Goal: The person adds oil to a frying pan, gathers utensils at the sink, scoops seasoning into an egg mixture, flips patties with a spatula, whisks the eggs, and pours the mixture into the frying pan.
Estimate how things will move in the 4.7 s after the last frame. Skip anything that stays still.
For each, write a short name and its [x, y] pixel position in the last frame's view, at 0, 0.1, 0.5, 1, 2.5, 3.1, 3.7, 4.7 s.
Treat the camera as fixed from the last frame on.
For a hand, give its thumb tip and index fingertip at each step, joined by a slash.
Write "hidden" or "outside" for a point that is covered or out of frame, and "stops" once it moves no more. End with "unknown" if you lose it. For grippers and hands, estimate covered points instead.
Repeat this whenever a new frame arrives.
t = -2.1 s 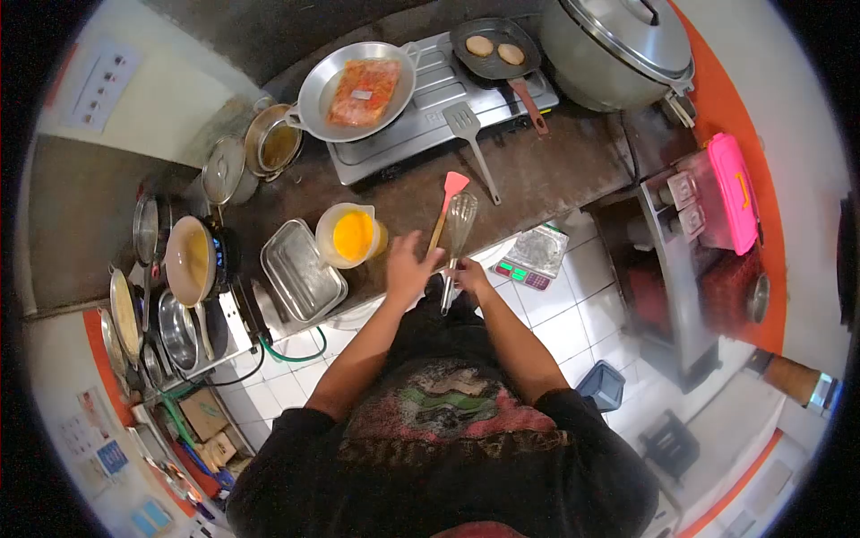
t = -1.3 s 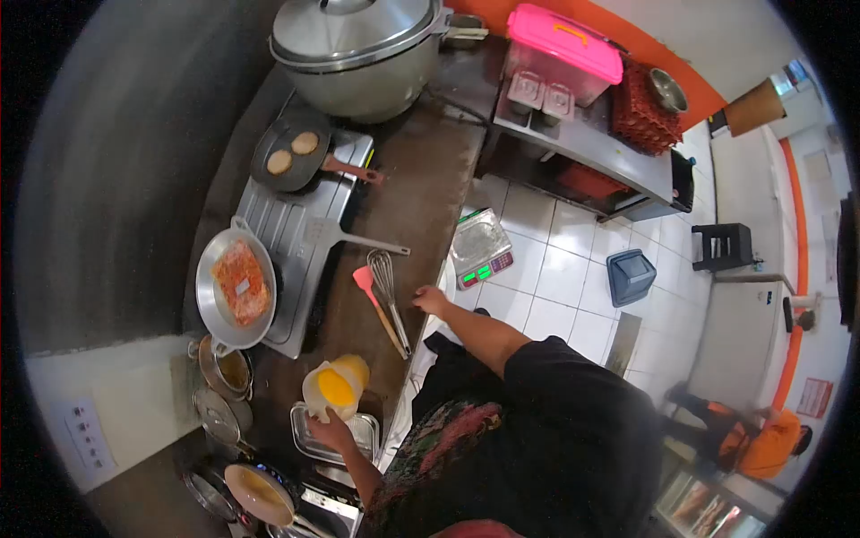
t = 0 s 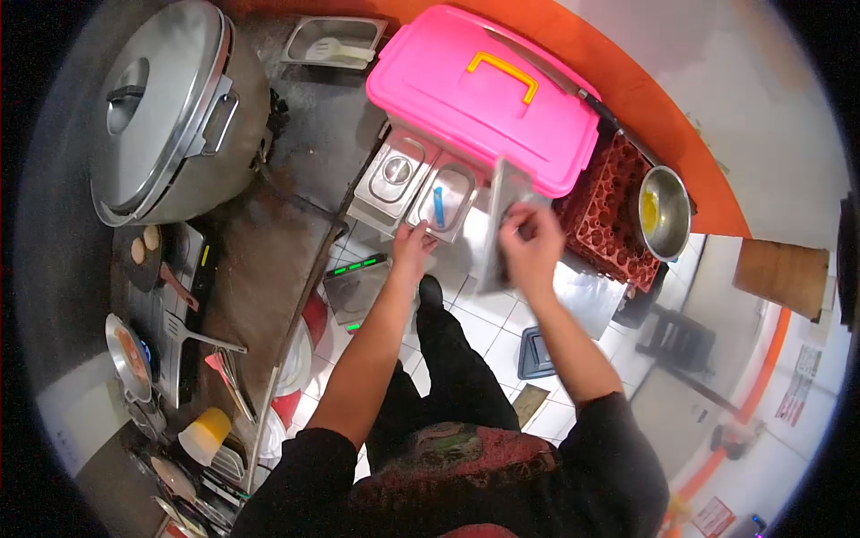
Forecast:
small steel seasoning container: [442, 198] [444, 198] [436, 244] [268, 435] [202, 522] outside [185, 526] [179, 522]
small steel lid: [503, 226] [537, 171] [518, 102] [491, 115] [491, 115] [491, 115] hidden hidden
blue measuring spoon: [438, 206] [438, 206] [426, 251] [287, 414] [209, 497] [178, 477] [199, 516] [195, 514]
left hand: [425, 225]/[423, 223] [424, 228]/[420, 224] [413, 263]/[410, 250] [286, 429]/[283, 416] [223, 513]/[219, 506] [248, 536]/[245, 531] [204, 520]/[203, 518] [198, 516]/[198, 515]
right hand: [512, 219]/[516, 213] [540, 165]/[546, 156] [517, 105]/[524, 100] [305, 410]/[295, 409] [208, 496]/[212, 495] [178, 473]/[180, 471] [202, 515]/[199, 513] [198, 512]/[194, 509]

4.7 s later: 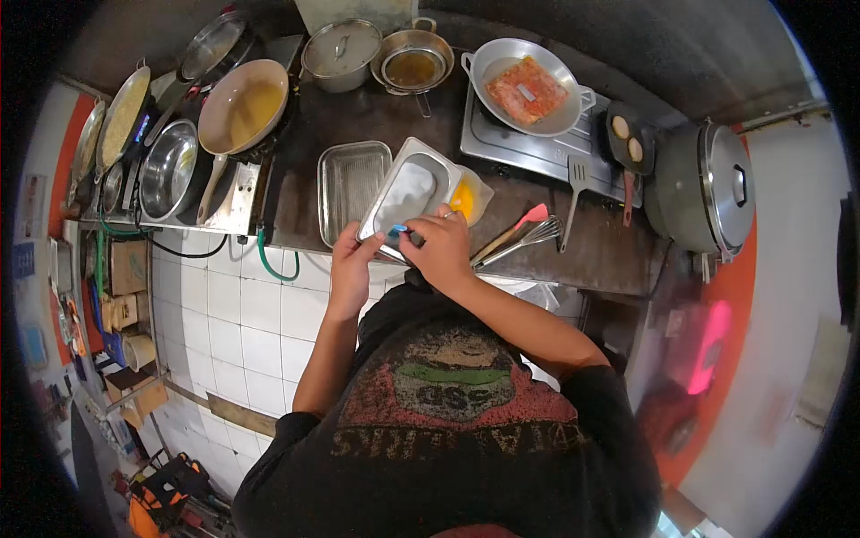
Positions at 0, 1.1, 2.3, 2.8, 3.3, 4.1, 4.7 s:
blue measuring spoon: [399, 230] [410, 227] [450, 200] [409, 224] [452, 194] [410, 217] [430, 209]
right hand: [406, 236]/[409, 227] [418, 235]/[423, 228] [461, 203]/[459, 209] [416, 231]/[418, 223] [462, 198]/[457, 202] [418, 227]/[421, 225] [435, 220]/[440, 212]

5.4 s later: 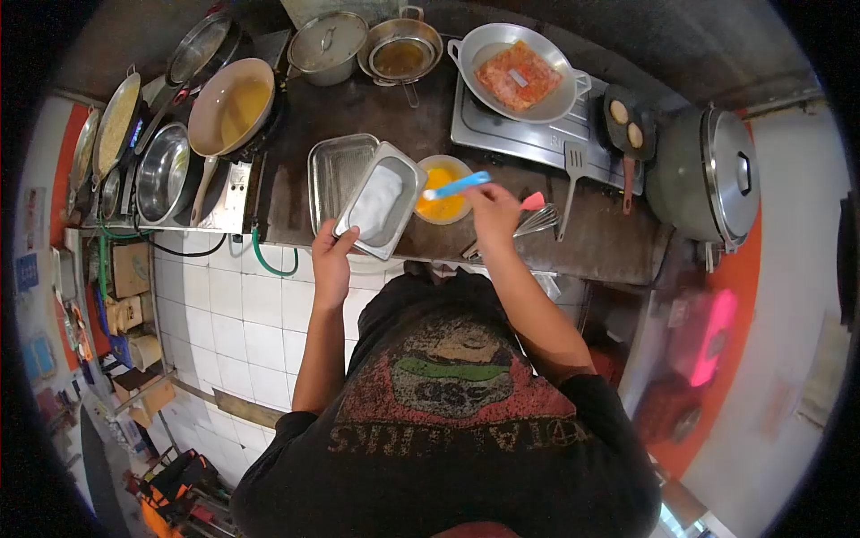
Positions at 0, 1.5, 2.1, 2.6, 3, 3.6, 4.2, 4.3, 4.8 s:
small steel seasoning container: [380, 199] [395, 194] [394, 202] [398, 207] [458, 221] [612, 321] [661, 345] stops
blue measuring spoon: [457, 186] [393, 212] [416, 201] [423, 206] [447, 228] [603, 323] [658, 349] [660, 344] [666, 342]
left hand: [355, 229]/[356, 226] [363, 222]/[365, 220] [365, 227]/[366, 227] [367, 232]/[368, 229] [419, 239]/[420, 232] [599, 318]/[597, 317] [674, 321]/[670, 318] [675, 315]/[671, 313] [670, 314]/[671, 306]
right hand: [462, 193]/[460, 195] [403, 215]/[410, 210] [428, 203]/[426, 206] [439, 207]/[446, 201] [508, 220]/[519, 216] [601, 340]/[598, 337] [659, 356]/[655, 358] [660, 351]/[656, 352] [687, 339]/[689, 337]

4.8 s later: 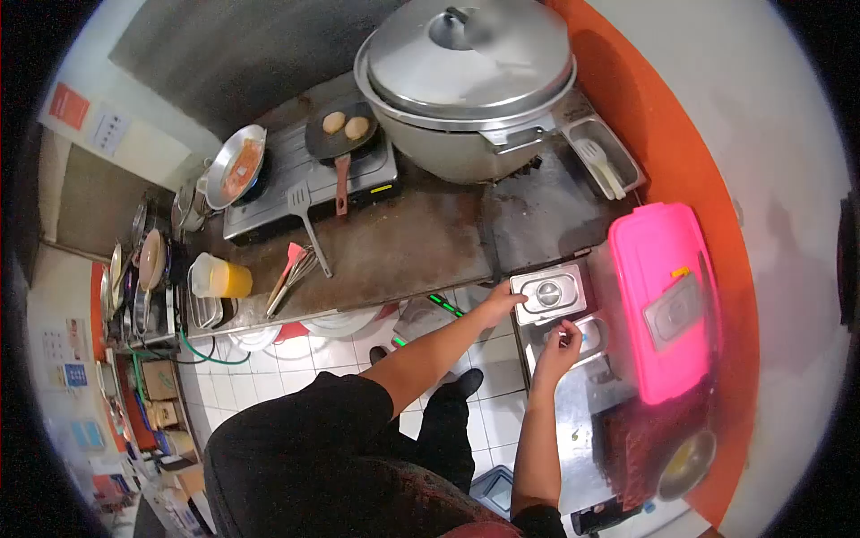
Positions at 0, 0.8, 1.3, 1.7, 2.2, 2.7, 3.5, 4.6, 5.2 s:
small steel seasoning container: [547, 296] [283, 349] [262, 325] [253, 320] [254, 313] [255, 313] [258, 309] stops
small steel lid: [548, 292] [279, 344] [257, 320] [248, 314] [248, 308] [249, 308] [253, 305] stops
grey slotted spatula: [306, 222] [306, 218] [281, 189] [323, 123] [296, 133] [281, 118] [294, 130] [308, 136] [292, 118]
left hand: [528, 297]/[530, 285] [263, 357]/[264, 346] [241, 332]/[245, 322] [232, 327]/[236, 318] [231, 321]/[236, 312] [233, 322]/[236, 311] [236, 319]/[239, 308] stops
right hand: [559, 329]/[564, 323] [320, 259]/[325, 247] [286, 234]/[291, 225] [326, 152]/[325, 152] [307, 146]/[305, 147] [288, 144]/[286, 145] [299, 157]/[306, 153] [320, 150]/[317, 153] [300, 140]/[299, 140]

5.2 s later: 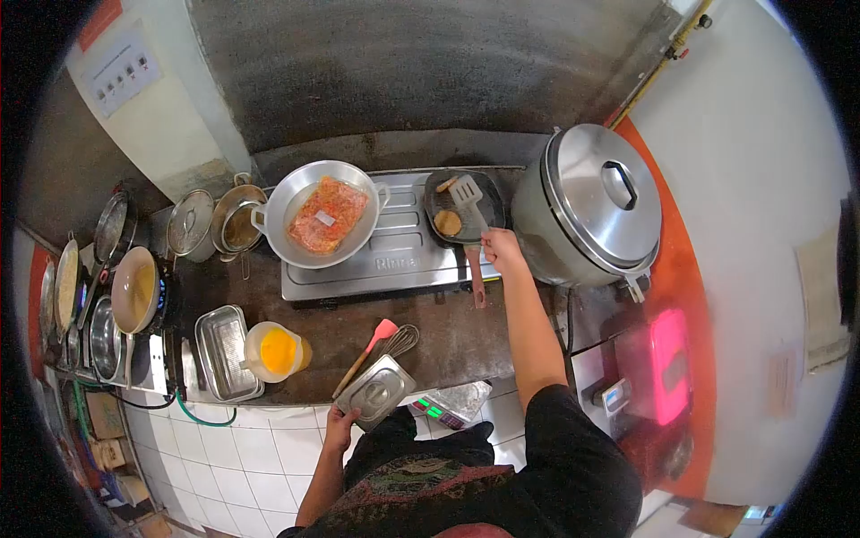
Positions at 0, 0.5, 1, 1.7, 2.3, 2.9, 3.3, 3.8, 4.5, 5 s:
small steel seasoning container: [375, 394] [373, 395] [372, 393] [380, 396] [382, 394] [378, 402] [367, 404] [365, 417] [422, 412] [453, 395]
small steel lid: [375, 391] [373, 393] [373, 390] [381, 393] [382, 392] [377, 399] [366, 401] [362, 414] [417, 409] [455, 392]
grey slotted spatula: [472, 203] [454, 187] [493, 221] [489, 231] [496, 225] [472, 217] [432, 296] [429, 272] [439, 307] [438, 302]
left hand: [358, 410]/[353, 396] [357, 411]/[353, 397] [355, 408]/[352, 394] [364, 411]/[360, 396] [365, 410]/[362, 396] [358, 420]/[355, 405] [351, 421]/[347, 408] [348, 435]/[340, 418] [402, 429]/[398, 409] [432, 407]/[432, 391]
right hand: [483, 234]/[484, 235] [463, 220]/[465, 219] [507, 260]/[507, 249] [507, 266]/[503, 258] [505, 265]/[507, 253] [470, 262]/[480, 244] [451, 353]/[455, 333] [438, 321]/[447, 301] [456, 354]/[462, 338] [460, 404]/[456, 399]

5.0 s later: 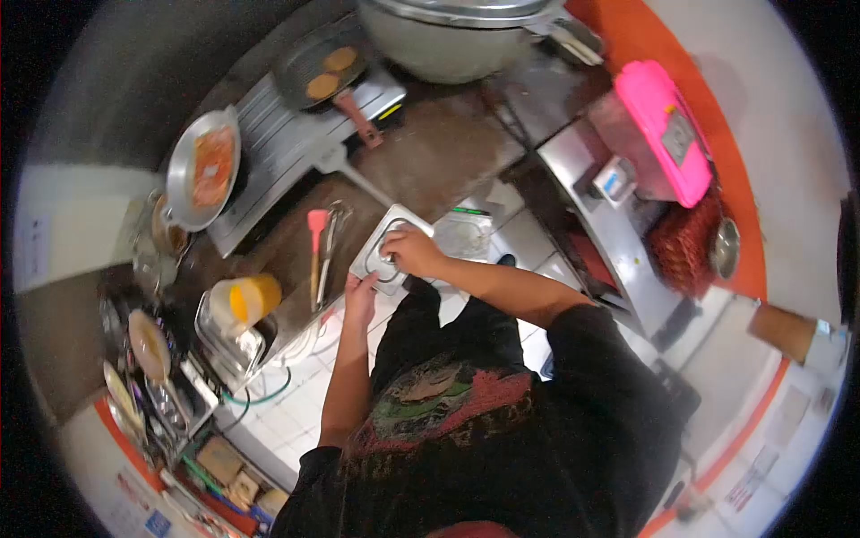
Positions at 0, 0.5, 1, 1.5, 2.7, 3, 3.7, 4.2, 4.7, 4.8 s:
small steel seasoning container: [391, 252] [373, 238] [399, 237] [438, 232] [293, 278] [284, 275] stops
small steel lid: [391, 247] [392, 198] [616, 175] stops
blue measuring spoon, powder-dusted: hidden hidden [403, 243] [441, 235] [302, 281] [295, 278] [279, 274] [281, 305] [276, 283] [277, 279]
left hand: [374, 275]/[368, 258] [347, 251]/[356, 243] [374, 263]/[373, 250] [398, 267]/[398, 249] [294, 322]/[291, 307] [284, 319]/[279, 305] [280, 322]/[281, 318] [278, 327]/[279, 320] [278, 327]/[272, 316] [279, 327]/[273, 316]
right hand: [396, 259]/[387, 256] [398, 206]/[394, 202] [623, 184]/[626, 188] [550, 176]/[544, 169] [310, 290]/[313, 287] [297, 281]/[301, 279] [300, 293]/[305, 289] [289, 304]/[294, 297] [290, 286]/[295, 285] [295, 289]/[301, 290]

